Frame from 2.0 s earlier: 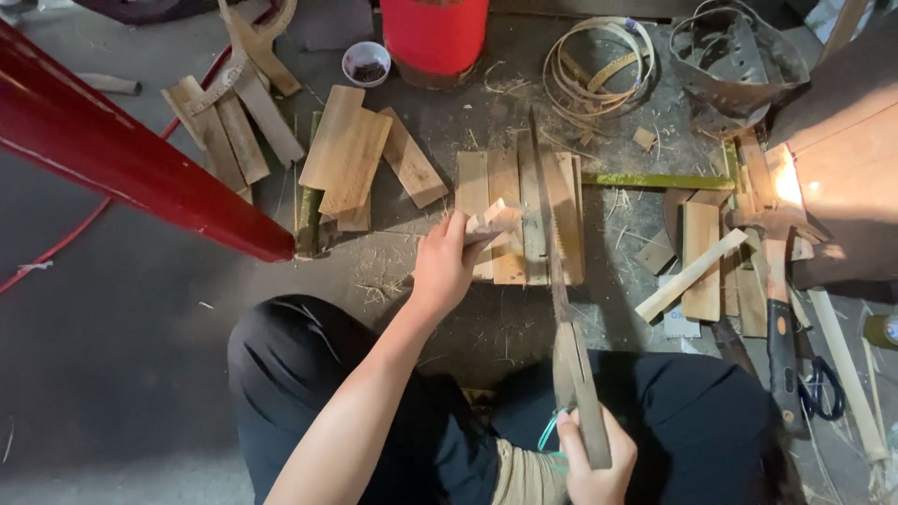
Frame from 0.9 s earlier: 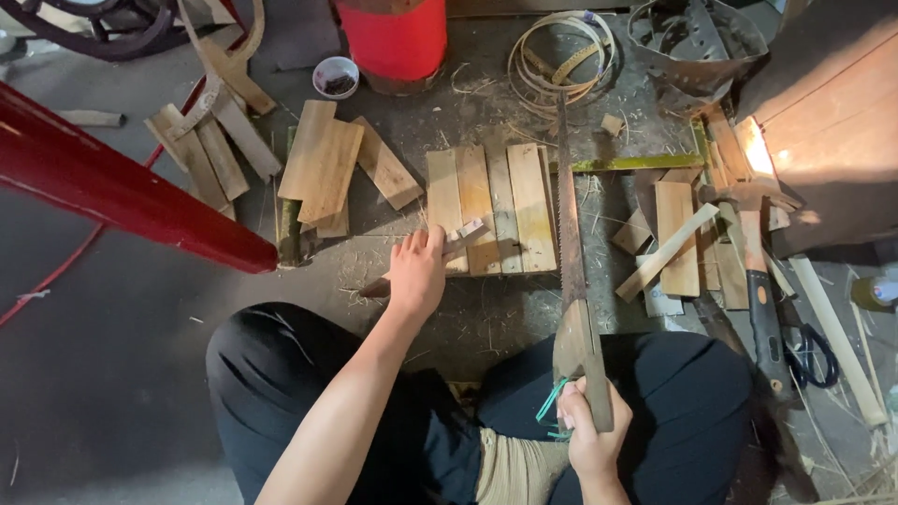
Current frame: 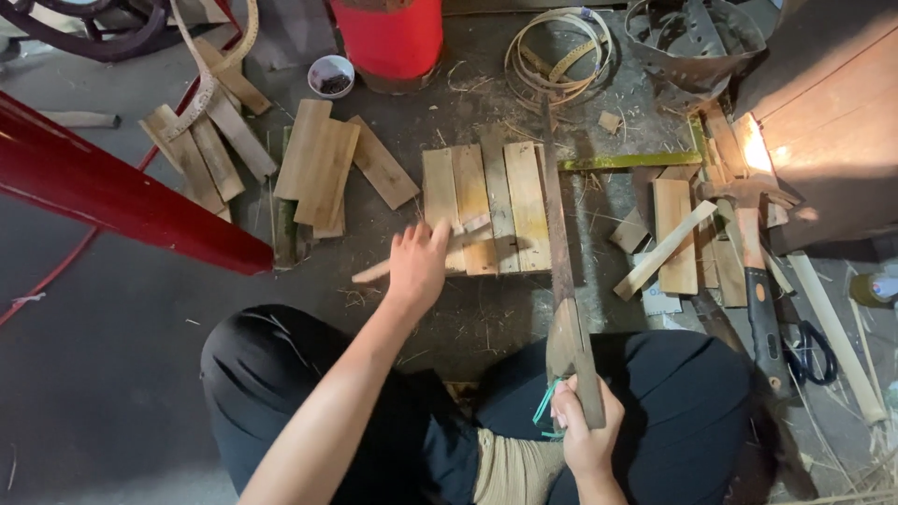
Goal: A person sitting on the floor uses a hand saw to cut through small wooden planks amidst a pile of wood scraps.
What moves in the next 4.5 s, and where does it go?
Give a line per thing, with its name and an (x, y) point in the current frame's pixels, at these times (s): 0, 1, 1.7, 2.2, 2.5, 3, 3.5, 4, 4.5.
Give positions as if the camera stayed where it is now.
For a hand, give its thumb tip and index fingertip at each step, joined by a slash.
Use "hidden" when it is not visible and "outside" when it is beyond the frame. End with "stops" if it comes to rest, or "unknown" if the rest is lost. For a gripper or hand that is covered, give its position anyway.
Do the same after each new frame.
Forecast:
hand saw with wooden handle: (563, 274) (563, 258) (558, 262) (557, 262) (555, 261) (555, 262) (555, 264) (578, 271) (539, 279)
small notched wooden plank: (421, 250) (470, 170) (468, 172) (468, 171) (468, 171) (470, 170) (470, 171) (464, 177) (474, 193)
left hand: (428, 241)/(440, 231) (479, 176)/(492, 162) (487, 174)/(493, 162) (498, 182)/(494, 163) (496, 182)/(494, 164) (497, 183)/(494, 164) (494, 183)/(495, 164) (477, 171)/(488, 165) (500, 189)/(505, 170)
right hand: (560, 389)/(565, 413) (558, 381)/(557, 403) (554, 385)/(555, 408) (560, 387)/(553, 406) (553, 388)/(548, 394) (551, 386)/(548, 391) (552, 388)/(550, 403) (577, 391)/(567, 411) (572, 382)/(553, 387)

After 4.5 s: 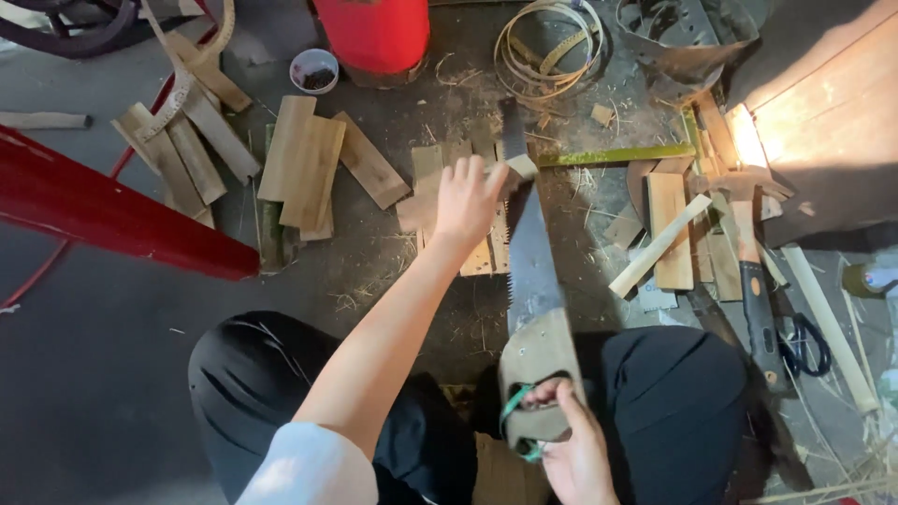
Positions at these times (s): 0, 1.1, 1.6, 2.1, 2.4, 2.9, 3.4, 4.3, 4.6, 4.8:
hand saw with wooden handle: (533, 281) (522, 283) (522, 283) (522, 283) (522, 283) (535, 270) (562, 256) (579, 220) (568, 219) (568, 223)
small notched wooden plank: (466, 194) (467, 205) (467, 205) (467, 205) (475, 194) (470, 186) (450, 162) (466, 158) stops
left hand: (492, 189)/(497, 170) (631, 184)/(626, 103) (694, 181)/(702, 179) (496, 249)/(491, 225) (483, 221)/(467, 194) (465, 190)/(478, 161) (464, 149)/(458, 158) (469, 159)/(481, 147) stops
right hand: (570, 387)/(551, 392) (708, 196)/(659, 176) (551, 271)/(562, 222) (589, 365)/(594, 325) (533, 391)/(567, 379) (551, 389)/(564, 391) (590, 403)/(593, 388) (594, 371)/(598, 381) (588, 375)/(597, 390) (588, 382)/(598, 394)

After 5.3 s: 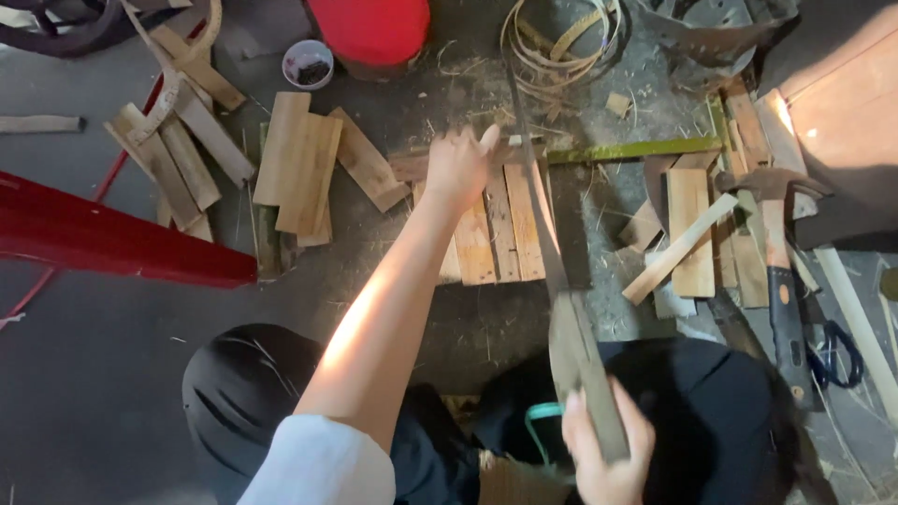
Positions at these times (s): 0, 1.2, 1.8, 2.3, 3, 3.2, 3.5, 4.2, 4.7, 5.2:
hand saw with wooden handle: (553, 260) (567, 285) (563, 315) (548, 227) (572, 196) (570, 214) (558, 236) (554, 268) (541, 213) (543, 221)
right hand: (571, 394)/(571, 413) (566, 422)/(562, 419) (579, 454)/(577, 450) (560, 348)/(560, 358) (578, 331)/(573, 353) (584, 351)/(580, 377) (579, 371)/(576, 390) (575, 405)/(569, 419) (552, 335)/(548, 359) (551, 342)/(552, 372)

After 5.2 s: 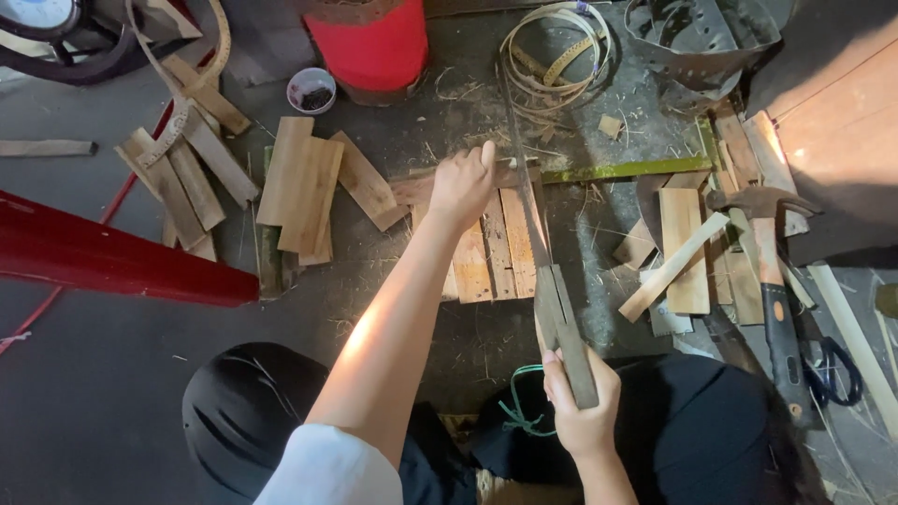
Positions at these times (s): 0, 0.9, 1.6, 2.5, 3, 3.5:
hand saw with wooden handle: (537, 236) (547, 269) (535, 229) (548, 261) hidden hidden
small notched wooden plank: (464, 181) (465, 180) (467, 181) (470, 180) (438, 176) (254, 261)
left hand: (477, 172)/(485, 159) (479, 174)/(488, 168) (481, 177)/(491, 169) (482, 179)/(495, 166) (461, 165)/(455, 157) (290, 233)/(280, 226)
right hand: (548, 354)/(550, 384) (565, 406)/(562, 425) (549, 360)/(545, 383) (561, 399)/(559, 428) unknown

